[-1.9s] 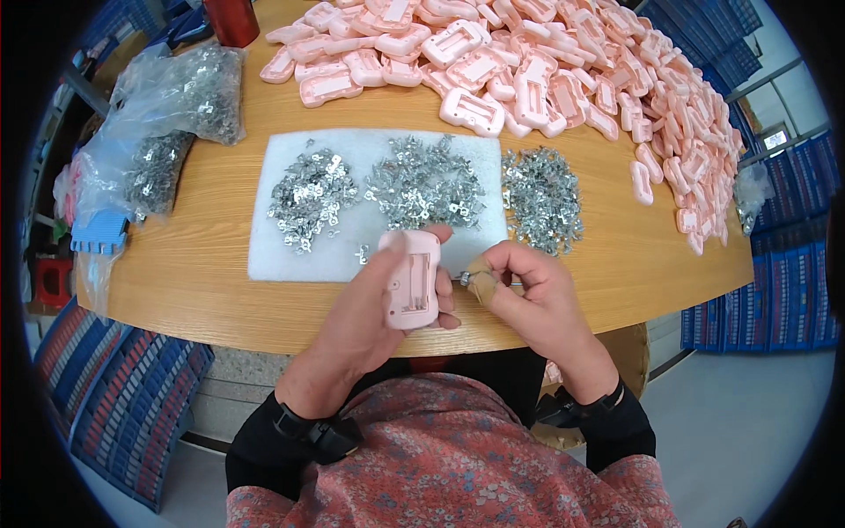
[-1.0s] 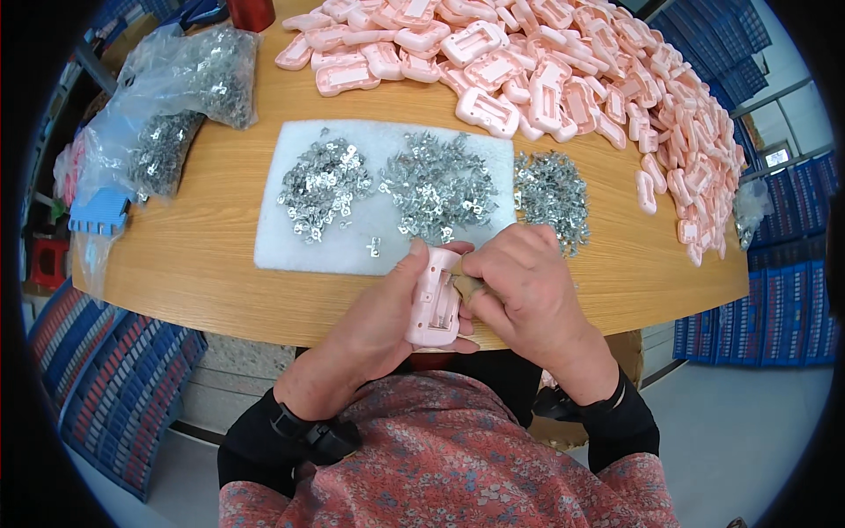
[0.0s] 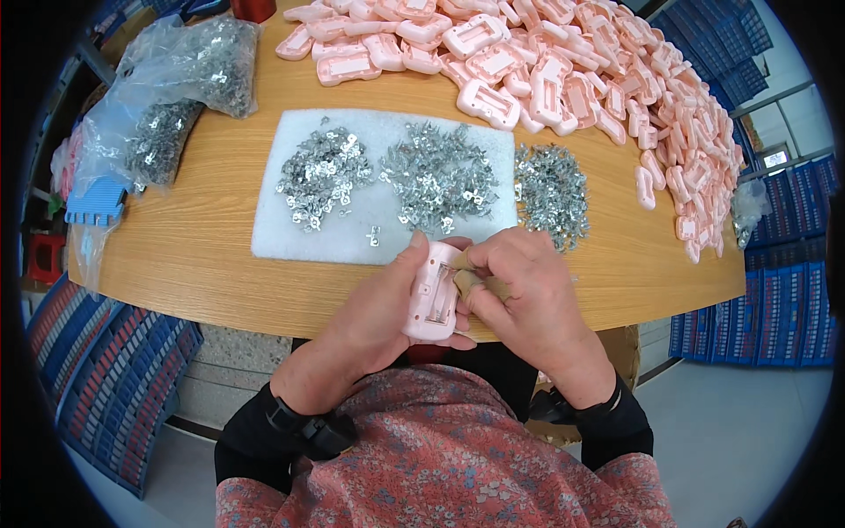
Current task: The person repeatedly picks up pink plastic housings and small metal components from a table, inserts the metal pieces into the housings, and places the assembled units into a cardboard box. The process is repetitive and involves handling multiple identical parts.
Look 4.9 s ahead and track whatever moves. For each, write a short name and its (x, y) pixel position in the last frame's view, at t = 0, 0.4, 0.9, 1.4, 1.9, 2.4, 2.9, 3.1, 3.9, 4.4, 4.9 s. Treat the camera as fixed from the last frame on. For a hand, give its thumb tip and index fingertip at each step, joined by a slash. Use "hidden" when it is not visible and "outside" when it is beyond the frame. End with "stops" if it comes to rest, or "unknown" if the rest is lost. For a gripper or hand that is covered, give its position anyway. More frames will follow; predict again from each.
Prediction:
pink plastic housing: (434, 292) (438, 292) (440, 298) (440, 298) (450, 308) (402, 272) (391, 271) (390, 263) (405, 304) (424, 279) (428, 295)
left hand: (411, 237)/(466, 251) (418, 239)/(471, 256) (418, 239)/(473, 274) (420, 237)/(476, 274) (445, 289)/(455, 250) (405, 248)/(439, 233) (390, 234)/(432, 228) (390, 225)/(426, 215) (411, 262)/(449, 282) (426, 260)/(448, 242) (422, 283)/(405, 215)
right hand: (473, 289)/(474, 268) (468, 292)/(472, 271) (473, 283)/(477, 266) (474, 266)/(471, 243) (466, 271)/(466, 270) (482, 262)/(476, 248) (444, 305)/(433, 269) (438, 327)/(424, 291) (464, 280)/(465, 260) (478, 295)/(481, 257) (460, 275)/(455, 249)

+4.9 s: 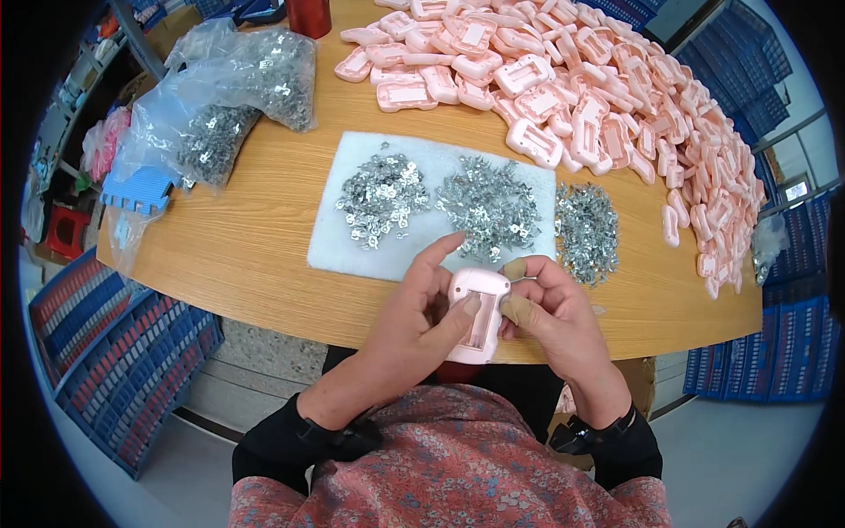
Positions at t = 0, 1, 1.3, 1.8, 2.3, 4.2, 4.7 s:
pink plastic housing: (475, 315) (361, 299) (410, 302) (430, 302) (431, 300) (420, 329) (483, 366)
small metal battery contact: hidden (420, 231) (428, 265) (443, 271) (441, 277) hidden hidden
left hand: (471, 304)/(458, 242) (331, 257)/(386, 243) (378, 256)/(432, 249) (401, 256)/(452, 254) (407, 256)/(451, 252) (425, 289)/(470, 305) (498, 330)/(526, 363)
right hand: (507, 300)/(503, 276) (431, 238)/(433, 233) (435, 274)/(433, 264) (453, 283)/(457, 271) (467, 286)/(469, 256) (469, 306)/(459, 292) (536, 349)/(516, 339)

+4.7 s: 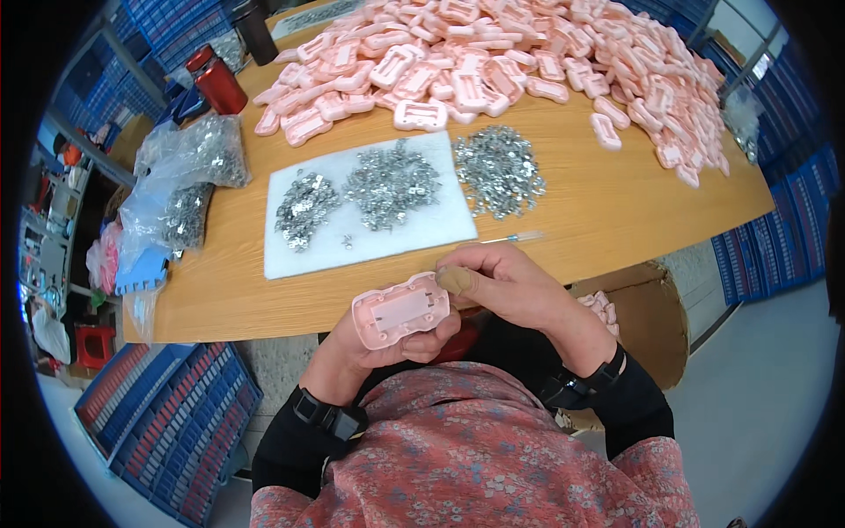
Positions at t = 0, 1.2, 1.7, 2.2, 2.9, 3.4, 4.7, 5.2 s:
pink plastic housing: (420, 115) (423, 119) (402, 100) (426, 204) (466, 242) (458, 241) (464, 262) (468, 262)
small metal battery contact: hidden hidden hidden (541, 195) (495, 242) (493, 240) (471, 232) (472, 238)
left hand: (405, 276)/(444, 300) (406, 124)/(423, 99) (395, 114)/(393, 87) (446, 225)/(448, 192) (489, 246)/(488, 230) (476, 237)/(476, 219) (448, 220)/(480, 232) (449, 222)/(480, 231)
right hand: (439, 281)/(431, 281) (660, 281)/(663, 270) (598, 230)/(599, 221) (552, 205)/(554, 196) (512, 249)/(505, 229) (504, 249)/(503, 239) (491, 242)/(492, 230) (499, 251)/(493, 230)

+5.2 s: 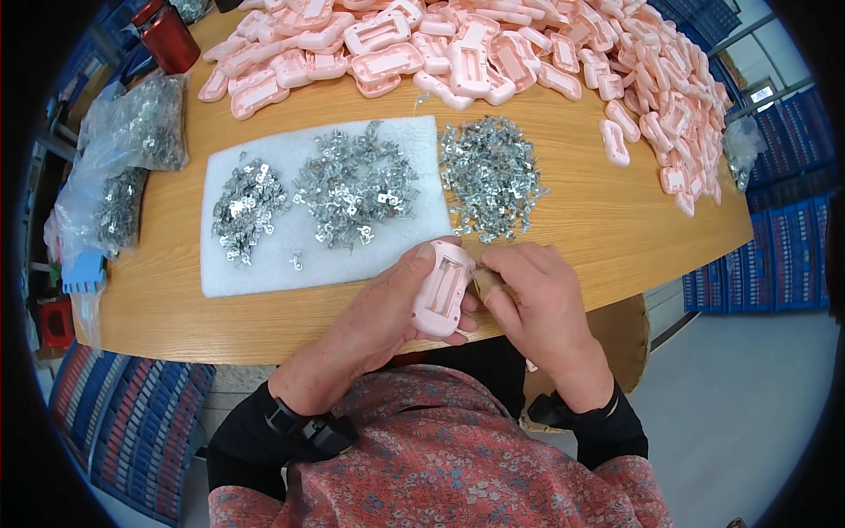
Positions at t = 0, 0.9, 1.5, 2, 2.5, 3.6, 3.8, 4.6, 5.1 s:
pink plastic housing: (442, 289) (439, 290) (455, 308) (395, 283) (394, 281) (308, 350) (293, 344) (261, 288) (276, 296)
small metal battery contact: (452, 264) (444, 264) hidden hidden hidden hidden hidden hidden (286, 325)
small metal battery contact: hidden hidden hidden hidden hidden hidden (281, 228) (270, 273) (303, 260)
left hand: (427, 245)/(460, 252) (421, 243)/(452, 246) (440, 292)/(450, 254) (406, 249)/(438, 238) (399, 250)/(421, 235) (309, 346)/(342, 309) (299, 344)/(323, 301) (267, 276)/(275, 236) (243, 256)/(291, 237)
right hand: (485, 289)/(481, 264) (478, 302)/(463, 272) (474, 277)/(465, 266) (466, 278)/(460, 253) (418, 341)/(419, 288) (317, 261)/(304, 247) (299, 236)/(287, 225) (301, 286)/(278, 276) (318, 264)/(315, 256)

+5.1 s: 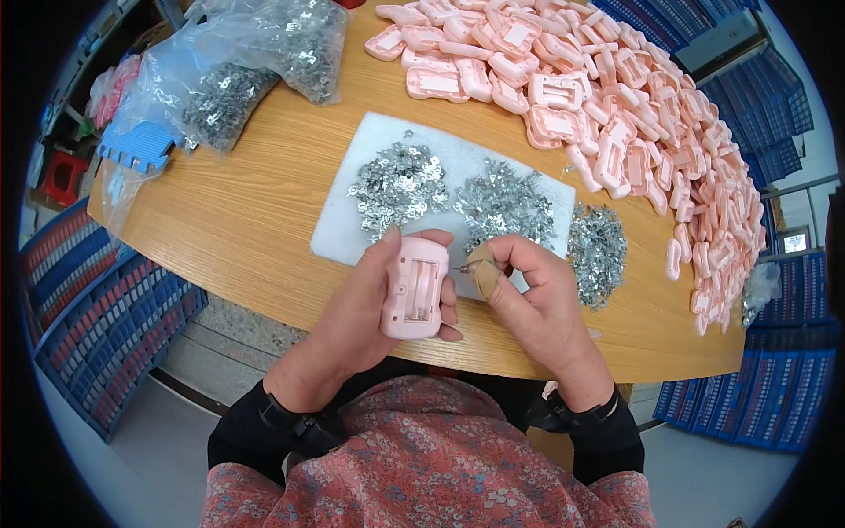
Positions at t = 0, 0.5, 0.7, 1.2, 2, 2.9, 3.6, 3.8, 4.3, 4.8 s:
pink plastic housing: (415, 288) (431, 309) (431, 309) (432, 304) (445, 317) (447, 322) (457, 332) (461, 333) (439, 325) (431, 324)
small metal battery contact: (415, 318) (432, 338) (433, 338) (437, 332) hidden (444, 349) hidden hidden hidden hidden
small metal battery contact: (465, 268) (452, 281) (449, 285) (459, 289) (473, 295) (465, 296) hidden hidden hidden (466, 303)
left hand: (400, 236)/(448, 239) (407, 246)/(466, 265) (414, 247)/(467, 270) (414, 244)/(466, 262) (439, 256)/(477, 274) (433, 258)/(479, 274) (450, 279)/(474, 274) (468, 320)/(478, 287) (451, 302)/(474, 301) (452, 299)/(480, 297)
right hand: (480, 278)/(477, 269) (473, 295)/(473, 278) (474, 301)/(475, 284) (483, 313)/(472, 286) (483, 315)/(495, 296) (487, 296)/(485, 280) (492, 295)/(480, 293) (489, 295)/(479, 297) (499, 301)/(493, 282) (482, 314)/(480, 287)

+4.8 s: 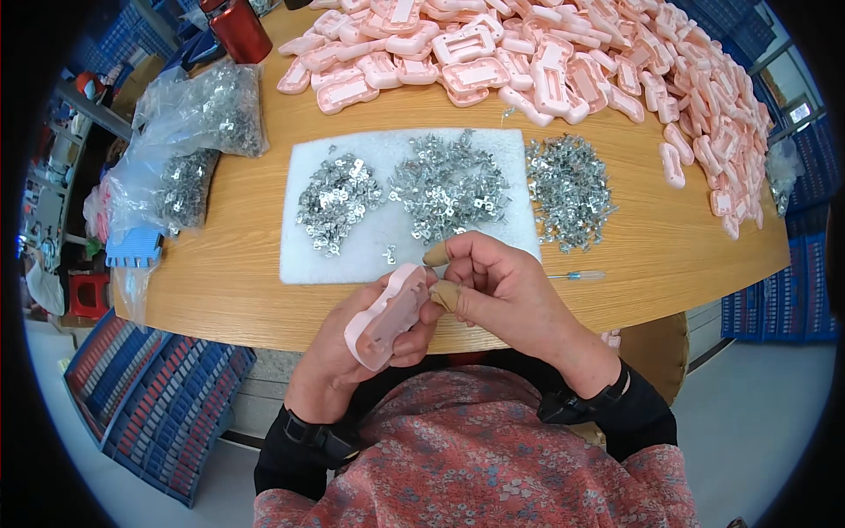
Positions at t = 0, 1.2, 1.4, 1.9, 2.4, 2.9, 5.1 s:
pink plastic housing: (388, 317) (392, 325) (381, 341) (323, 326) (375, 308) (417, 273) (456, 316)
small metal battery contact: hidden hidden hidden hidden (459, 242) (471, 267) hidden
left hand: (398, 288)/(436, 277) (396, 287)/(432, 266) (373, 312)/(407, 273) (292, 307)/(325, 272) (332, 265)/(390, 244) (449, 273)/(450, 233) (445, 292)/(457, 252)
right hand: (441, 293)/(432, 266) (469, 259)/(462, 240) (440, 252)/(432, 234) (425, 199)/(417, 184) (480, 249)/(477, 233) (495, 274)/(485, 256) (469, 271)/(466, 273)

